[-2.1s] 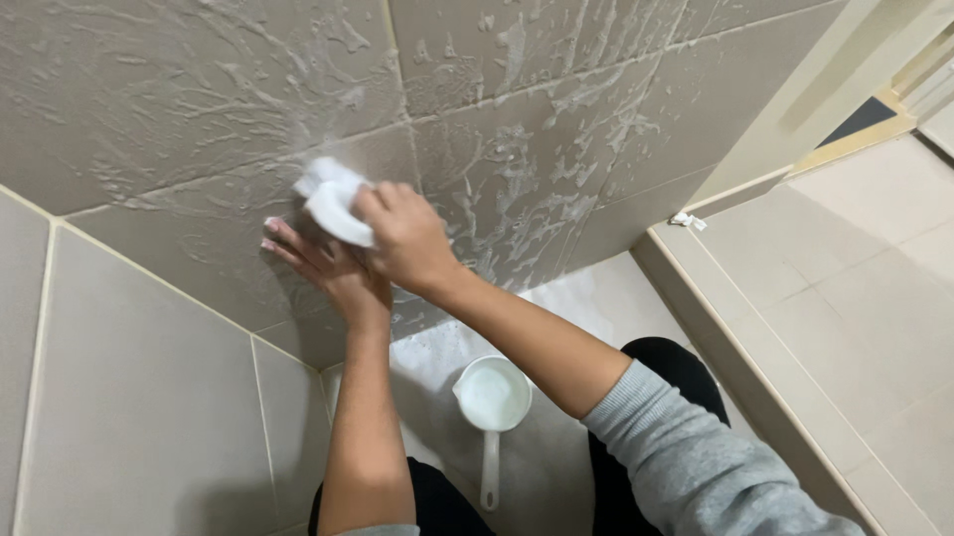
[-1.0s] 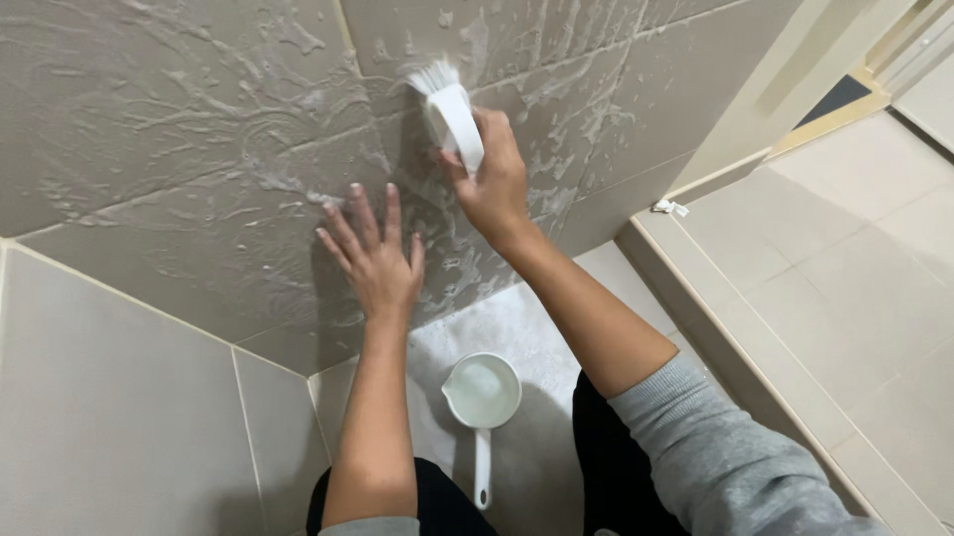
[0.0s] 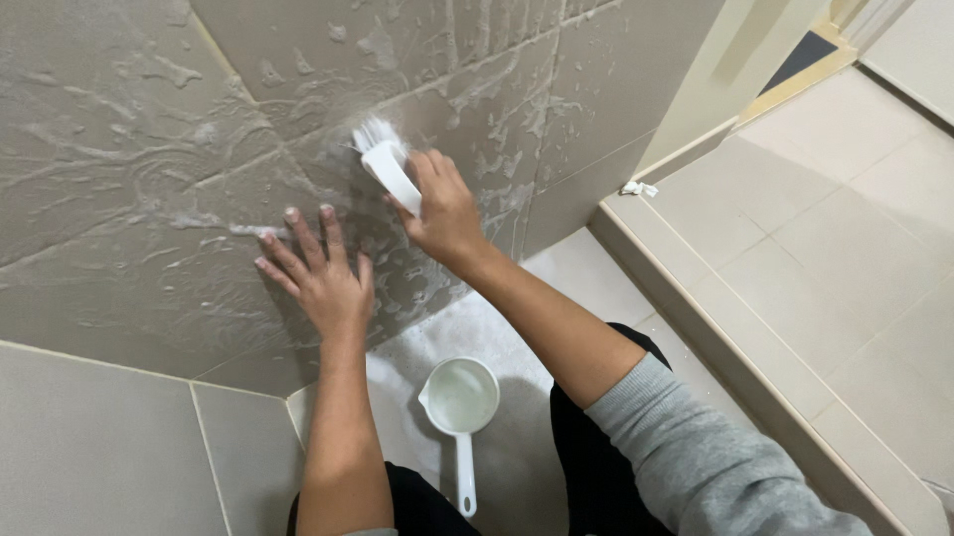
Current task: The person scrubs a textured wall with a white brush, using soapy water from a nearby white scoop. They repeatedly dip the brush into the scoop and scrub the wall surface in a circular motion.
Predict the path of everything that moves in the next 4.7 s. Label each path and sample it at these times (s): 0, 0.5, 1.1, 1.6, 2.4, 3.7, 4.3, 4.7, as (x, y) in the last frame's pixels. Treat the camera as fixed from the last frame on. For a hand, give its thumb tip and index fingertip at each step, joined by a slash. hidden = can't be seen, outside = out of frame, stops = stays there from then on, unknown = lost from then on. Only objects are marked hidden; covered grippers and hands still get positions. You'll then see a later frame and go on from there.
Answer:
white scrub brush with loop handle: (388, 165) (377, 145) (480, 102) (484, 112) (545, 75) (574, 63) (556, 93) (569, 82)
left hand: (358, 253)/(327, 208) (361, 248)/(328, 208) (396, 279)/(387, 238) (409, 252)/(413, 214) (407, 259)/(413, 221) (408, 256)/(415, 220) (410, 242)/(418, 205) (410, 244)/(418, 208)
right hand: (383, 195)/(403, 161) (374, 180)/(395, 139) (453, 126)/(492, 93) (463, 136)/(500, 107) (518, 88)/(552, 65) (558, 55)/(582, 53) (535, 95)/(571, 79) (555, 83)/(579, 80)

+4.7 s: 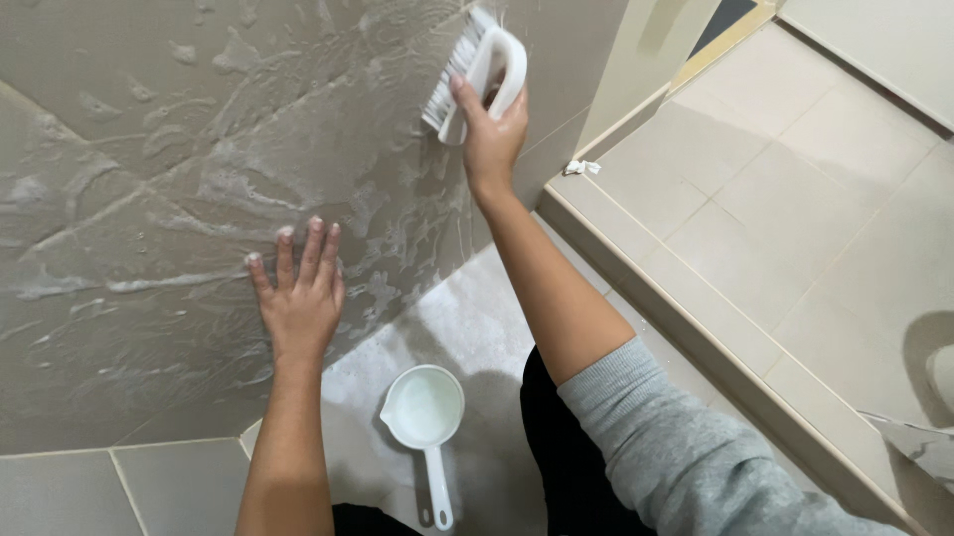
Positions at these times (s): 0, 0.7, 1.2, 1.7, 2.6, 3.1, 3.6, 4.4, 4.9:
white scrub brush with loop handle: (475, 76) (430, 79) (442, 92) (462, 85) (429, 406) (436, 412) (426, 415) (211, 207) (323, 81)
left hand: (335, 266)/(336, 227) (333, 270)/(334, 229) (331, 272)/(342, 230) (329, 273)/(340, 230) (273, 328)/(282, 285) (268, 340)/(282, 291) (273, 339)/(281, 289) (299, 340)/(296, 283) (286, 328)/(290, 275)
right hand: (460, 79)/(488, 72) (402, 96)/(446, 46) (418, 107)/(456, 80) (442, 89)/(485, 77) (424, 403)/(424, 396) (421, 416)/(423, 410) (424, 419)/(424, 408) (245, 200)/(240, 199) (296, 98)/(334, 27)

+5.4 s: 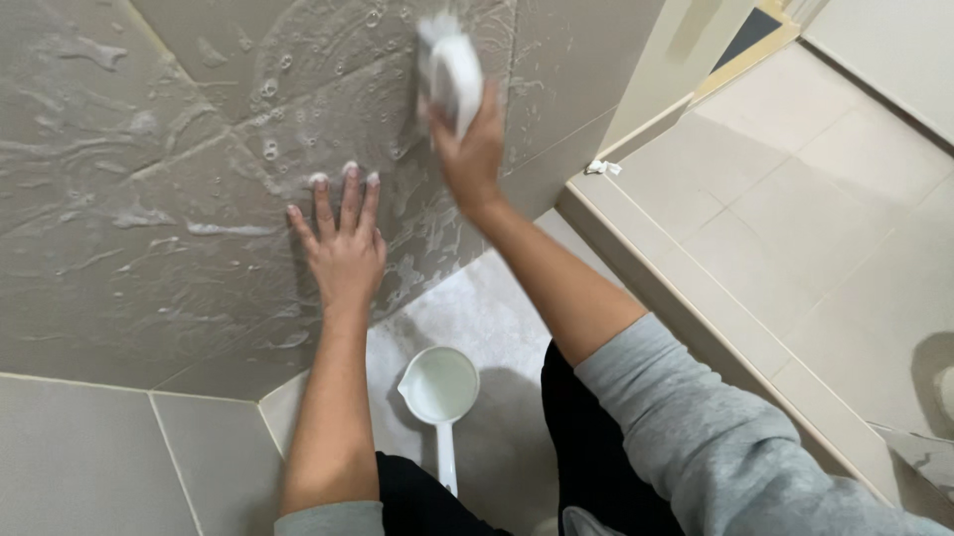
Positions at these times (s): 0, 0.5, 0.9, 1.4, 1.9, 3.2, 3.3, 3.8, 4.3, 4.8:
white scrub brush with loop handle: (449, 77) (448, 98) (423, 96) (345, 144) (355, 142) (482, 75) (428, 80) (490, 33) (519, 50) (529, 91)
left hand: (370, 231)/(375, 176) (360, 240)/(371, 192) (357, 245)/(369, 197) (354, 252)/(362, 206) (349, 260)/(360, 210) (344, 257)/(355, 210) (345, 258)/(356, 211) (348, 259)/(358, 212) (346, 258)/(358, 210) (346, 261)/(366, 215)
right hand: (427, 104)/(476, 68) (438, 125)/(463, 103) (422, 123)/(443, 104) (349, 176)/(364, 143) (360, 174)/(374, 143) (456, 90)/(500, 68) (408, 110)/(439, 83) (468, 49)/(508, 13) (504, 52)/(530, 44) (506, 88)/(559, 93)

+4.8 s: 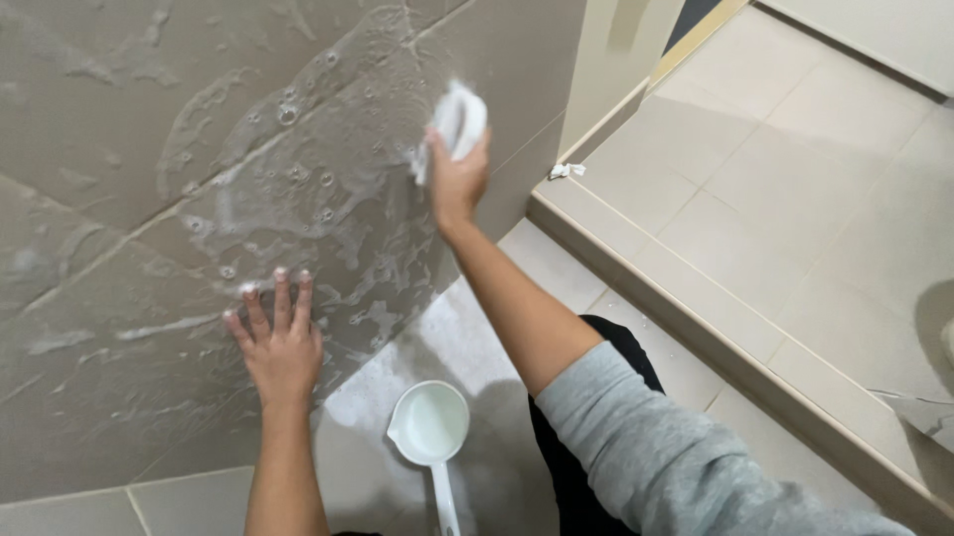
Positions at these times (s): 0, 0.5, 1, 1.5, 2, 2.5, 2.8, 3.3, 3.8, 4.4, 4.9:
white scrub brush with loop handle: (452, 128) (412, 154) (435, 174) (446, 212) (370, 226) (397, 175) (387, 226) (436, 174) (456, 157) (437, 212) (436, 221)
right hand: (426, 130)/(485, 123) (391, 153)/(438, 137) (425, 171)/(460, 170) (437, 206)/(460, 198) (348, 250)/(380, 224) (379, 191)/(410, 165) (366, 239)/(400, 218) (420, 181)/(443, 170) (442, 158)/(473, 158) (418, 213)/(454, 203) (425, 219)/(452, 217)

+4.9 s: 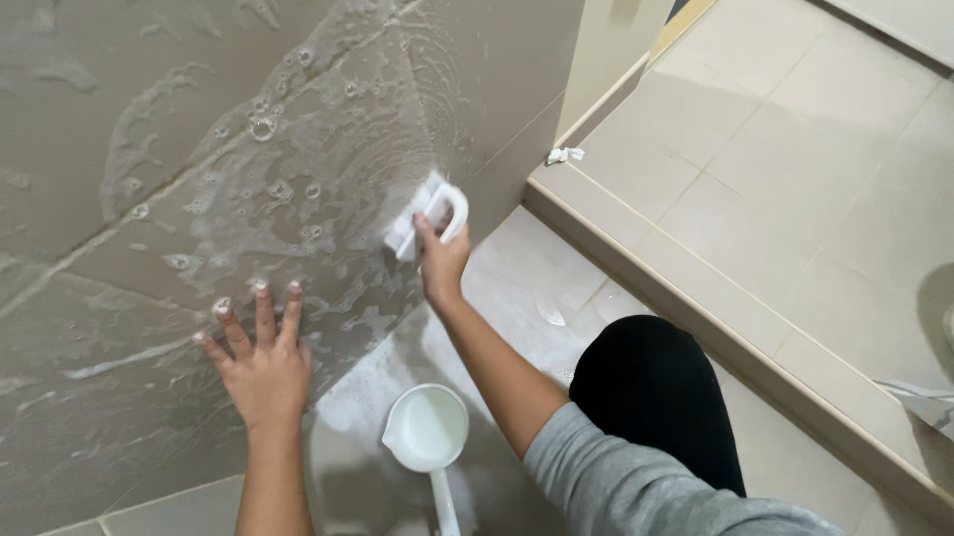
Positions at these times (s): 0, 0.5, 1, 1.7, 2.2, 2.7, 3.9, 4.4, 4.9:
white scrub brush with loop handle: (428, 214) (443, 192) (449, 208) (409, 259) (385, 250) (390, 255) (346, 306) (322, 295) (326, 248)
left hand: (288, 339)/(302, 287) (287, 340)/(306, 289) (289, 341)/(305, 288) (288, 342)/(302, 288) (292, 343)/(306, 288) (298, 343)/(310, 289) (287, 349)/(300, 297) (219, 371)/(193, 320) (229, 362)/(207, 313)
right hand: (415, 213)/(445, 209) (434, 192)/(459, 194) (444, 202)/(461, 211) (401, 253)/(423, 256) (368, 259)/(397, 241) (374, 269)/(400, 251) (333, 322)/(360, 297) (307, 316)/(336, 284) (309, 276)/(329, 242)

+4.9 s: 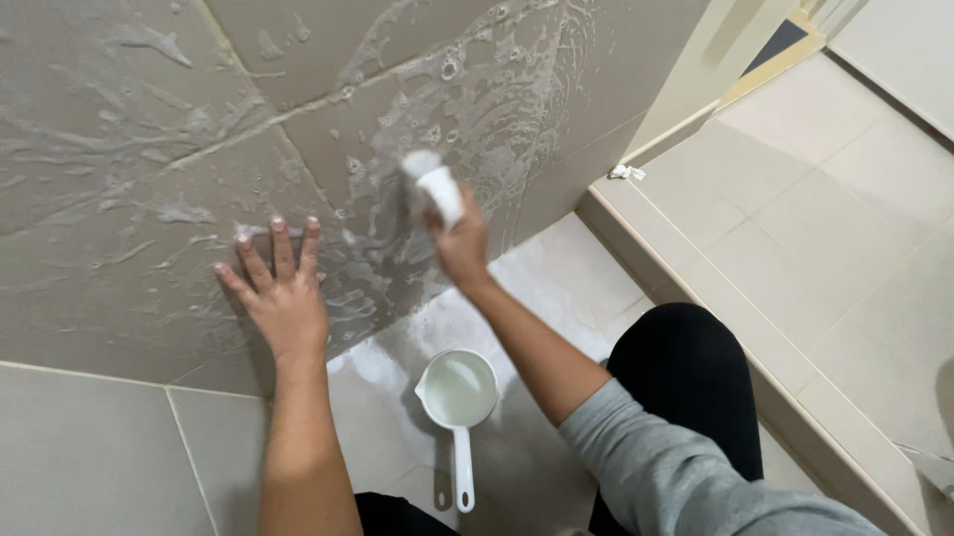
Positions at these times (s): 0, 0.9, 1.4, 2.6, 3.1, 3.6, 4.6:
white scrub brush with loop handle: (432, 188) (487, 102) (526, 83) (533, 44) (570, 32) (587, 36) (512, 152)
left hand: (311, 275)/(317, 220) (311, 276)/(314, 216) (319, 271)/(308, 216) (321, 269)/(309, 215) (320, 269)/(310, 215) (323, 268)/(308, 215) (327, 265)/(313, 219)
right hand: (412, 209)/(436, 183) (470, 126)/(498, 100) (506, 95)/(543, 63) (499, 63)/(557, 26) (554, 30)/(591, 9) (568, 42)/(607, 26) (494, 166)/(521, 151)

